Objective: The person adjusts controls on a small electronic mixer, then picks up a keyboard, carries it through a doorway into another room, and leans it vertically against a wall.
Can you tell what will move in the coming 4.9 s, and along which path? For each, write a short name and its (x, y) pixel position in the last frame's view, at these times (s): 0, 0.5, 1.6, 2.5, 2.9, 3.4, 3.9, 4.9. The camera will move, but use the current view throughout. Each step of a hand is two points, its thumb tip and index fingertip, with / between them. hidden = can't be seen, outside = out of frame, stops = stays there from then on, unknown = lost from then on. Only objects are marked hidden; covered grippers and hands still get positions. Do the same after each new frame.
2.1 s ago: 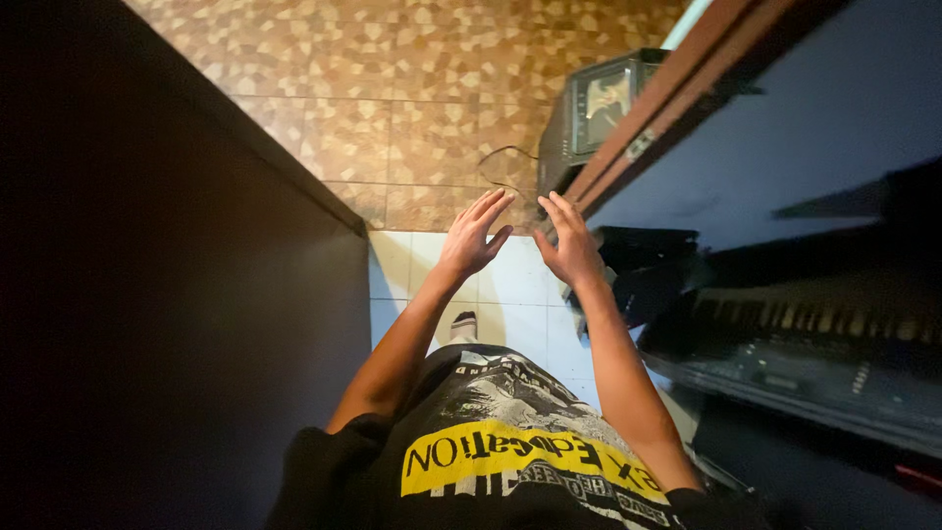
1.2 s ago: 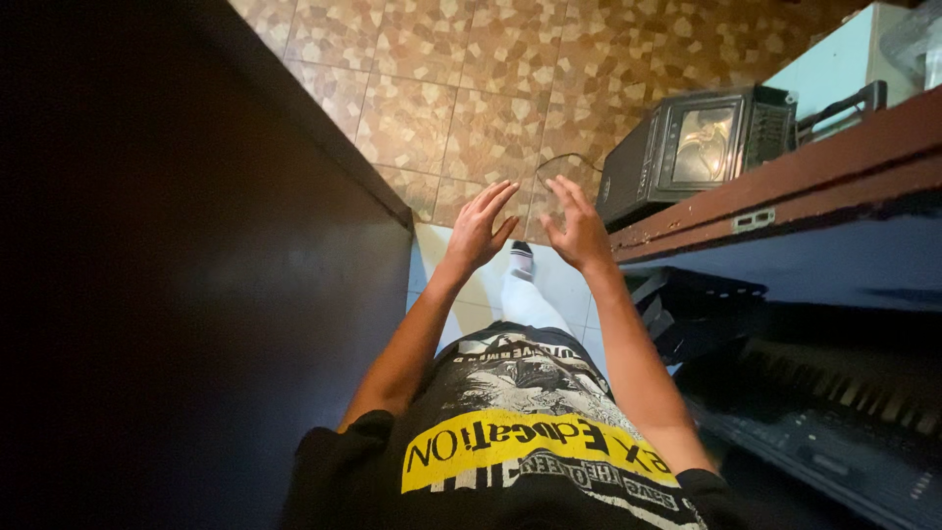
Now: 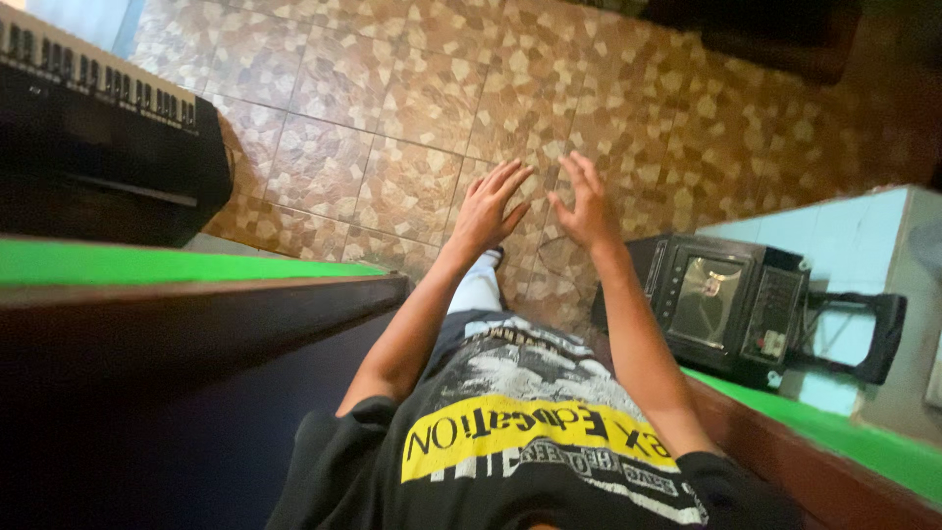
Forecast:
black portable trolley speaker: (709, 305) (709, 305) (709, 305) (709, 305) (726, 323) (716, 321) (722, 320) (693, 310)
left hand: (527, 206)/(529, 167) (578, 135)/(594, 106) (783, 292)/(824, 297) (847, 300)/(903, 313) (850, 308)/(874, 320) (860, 310)/(871, 313) (848, 310)/(862, 312) (797, 296)/(798, 285)
right hand: (549, 195)/(563, 158) (607, 152)/(632, 125) (789, 324)/(829, 341) (840, 320)/(845, 339) (838, 336)/(825, 333) (816, 343)/(800, 345) (835, 307)/(832, 335) (776, 329)/(763, 315)

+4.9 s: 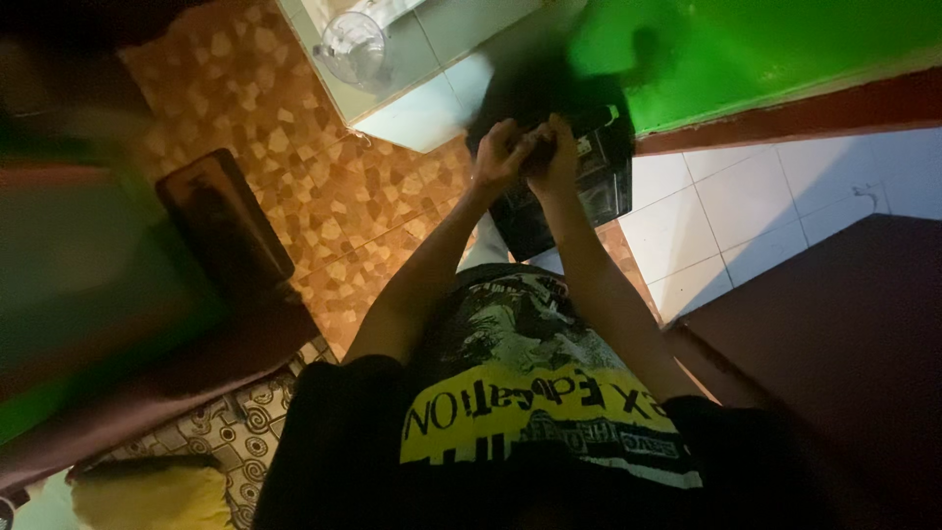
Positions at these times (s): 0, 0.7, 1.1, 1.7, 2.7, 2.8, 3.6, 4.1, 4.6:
black portable trolley speaker: (559, 162) (567, 189) (561, 190) (565, 204) (550, 217) (548, 221) (509, 227) (504, 256) (509, 268)
left hand: (529, 140)/(513, 142) (553, 185)/(553, 174) (550, 190)/(550, 177) (567, 208)/(559, 188) (573, 252)/(565, 235) (574, 260)/(573, 244) (482, 299)/(480, 296) (457, 333)/(465, 306) (499, 389)/(488, 345)
right hand: (557, 117)/(555, 140) (567, 160)/(569, 181) (559, 164)/(559, 174) (567, 180)/(568, 185) (568, 227)/(571, 240) (559, 233)/(565, 243) (480, 279)/(494, 276) (461, 342)/(464, 333) (504, 362)/(508, 355)

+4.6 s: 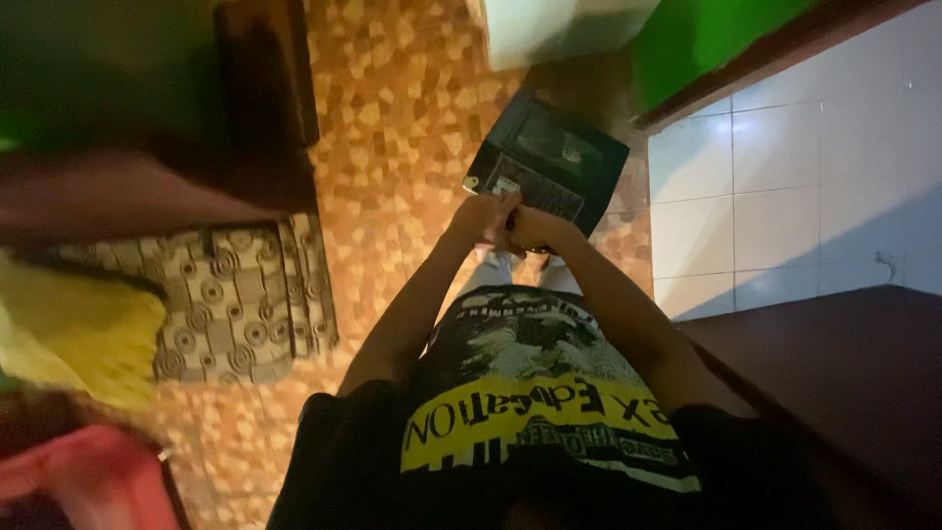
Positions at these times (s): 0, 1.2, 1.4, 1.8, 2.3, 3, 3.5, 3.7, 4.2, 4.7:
black portable trolley speaker: (548, 169) (554, 185) (557, 184) (564, 192) (562, 196) (579, 200) (602, 206) (609, 205) (616, 209) (628, 221)
left hand: (508, 254)/(513, 206) (550, 280)/(540, 235) (551, 280)/(538, 243) (588, 294)/(558, 261) (599, 291)/(565, 262) (638, 288)/(599, 273) (692, 264)/(640, 263) (696, 264)/(650, 264) (691, 262)/(656, 264) (736, 249)/(692, 260)
right hand: (515, 246)/(521, 243) (545, 260)/(558, 255) (549, 271)/(555, 262) (559, 271)/(562, 261) (568, 270)/(572, 261) (608, 272)/(603, 263) (661, 250)/(657, 240) (666, 256)/(657, 246) (675, 254)/(669, 248) (709, 248)/(698, 240)

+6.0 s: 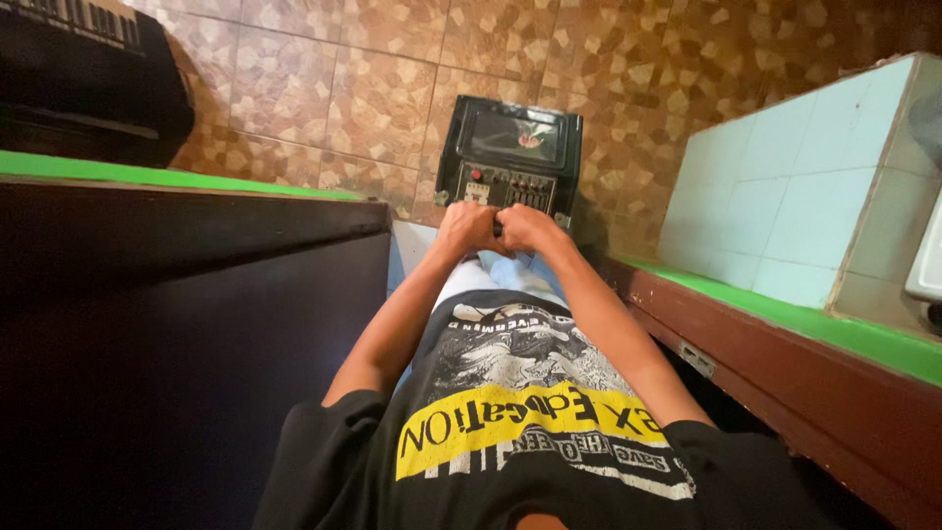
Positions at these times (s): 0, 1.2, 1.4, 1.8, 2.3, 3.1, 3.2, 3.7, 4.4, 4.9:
black portable trolley speaker: (511, 162) (493, 250) (490, 275) (485, 319) (488, 361) (503, 395) (504, 401) (514, 421) (527, 464) (549, 506)
left hand: (510, 258)/(491, 225) (502, 325)/(481, 301) (500, 342)/(484, 321) (509, 383)/(487, 364) (518, 418)/(499, 404) (530, 456)/(511, 437) (533, 464)/(513, 443) (540, 481)/(518, 464) (551, 519)/(537, 501) outside
right hand: (501, 242)/(504, 232) (491, 317)/(497, 299) (493, 342)/(497, 326) (499, 377)/(501, 362) (514, 414)/(511, 400) (529, 451)/(525, 437) (532, 460)/(526, 445) (534, 483)/(527, 464) (554, 520)/(553, 507) outside

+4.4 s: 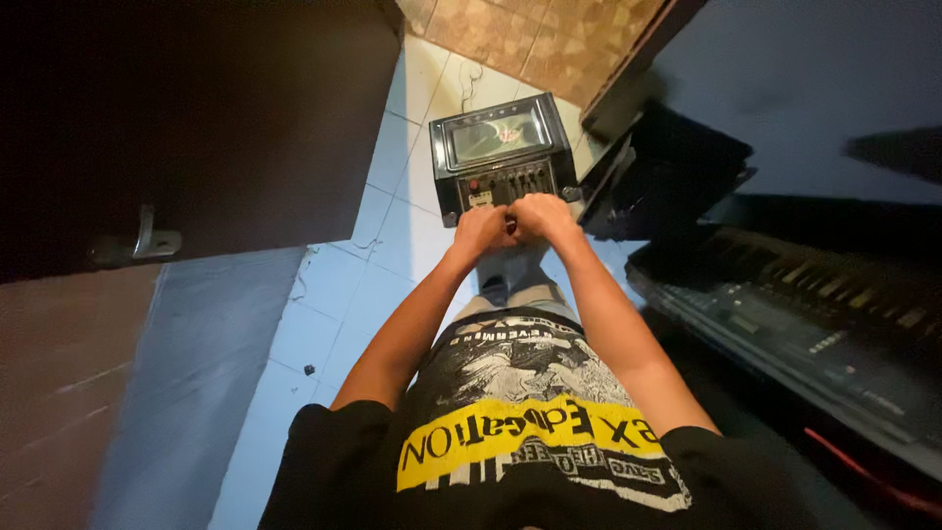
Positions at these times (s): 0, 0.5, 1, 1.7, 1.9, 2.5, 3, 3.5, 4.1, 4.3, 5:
black portable trolley speaker: (502, 160) (516, 213) (518, 252) (514, 278) (523, 290) (550, 321) (568, 335) (568, 336) (568, 333) (567, 332) (590, 342)
left hand: (515, 237)/(504, 219) (531, 285)/(516, 269) (538, 324)/(517, 295) (549, 325)/(545, 320) (567, 324)/(561, 340) (608, 345)/(607, 358) (625, 360)/(633, 349) (588, 358)/(584, 337) (555, 359)/(556, 317) (555, 362)/(555, 317) (584, 377)/(576, 327)
right hand: (518, 235)/(520, 226) (525, 283)/(519, 266) (528, 316)/(568, 292) (545, 325)/(547, 314) (560, 327)/(559, 325) (602, 348)/(597, 352) (634, 360)/(620, 356) (637, 363)/(621, 361) (637, 360)/(621, 370) (638, 359)/(623, 371) (666, 368)/(651, 381)

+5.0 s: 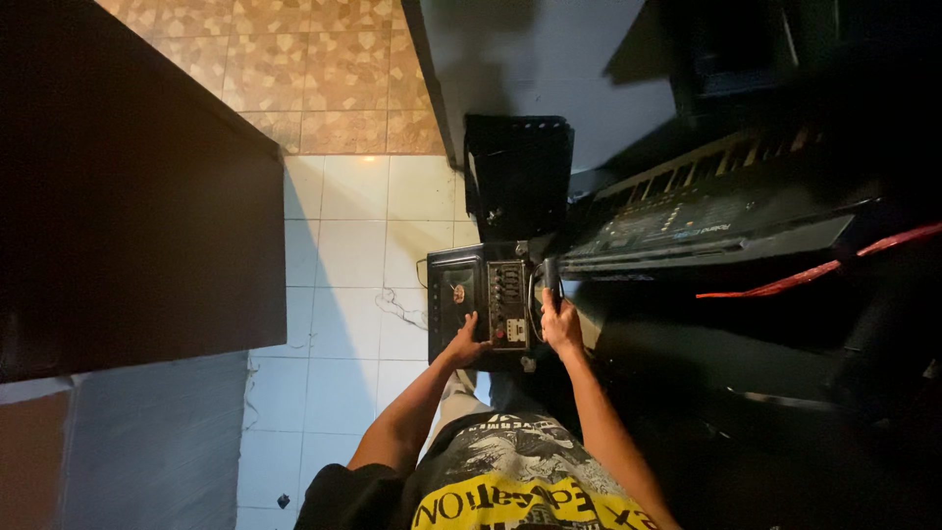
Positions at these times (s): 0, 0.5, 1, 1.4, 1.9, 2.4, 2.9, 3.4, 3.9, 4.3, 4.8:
black portable trolley speaker: (483, 305) (496, 303) (505, 307) (516, 304) (527, 302) (531, 305) (533, 307) (532, 305) (528, 311) (526, 316) (530, 307)
left hand: (497, 343)/(475, 304) (510, 341)/(488, 303) (518, 344)/(499, 306) (526, 345)/(509, 310) (539, 347)/(526, 308) (549, 347)/(547, 313) (549, 339)/(546, 307) (544, 333)/(542, 301) (537, 329)/(535, 301) (535, 330)/(544, 297) (562, 332)/(561, 313)
right hand: (546, 291)/(545, 312) (559, 291)/(558, 314) (574, 291)/(573, 314) (587, 291)/(585, 313) (597, 289)/(595, 312) (600, 286)/(597, 312) (601, 286)/(597, 310) stops

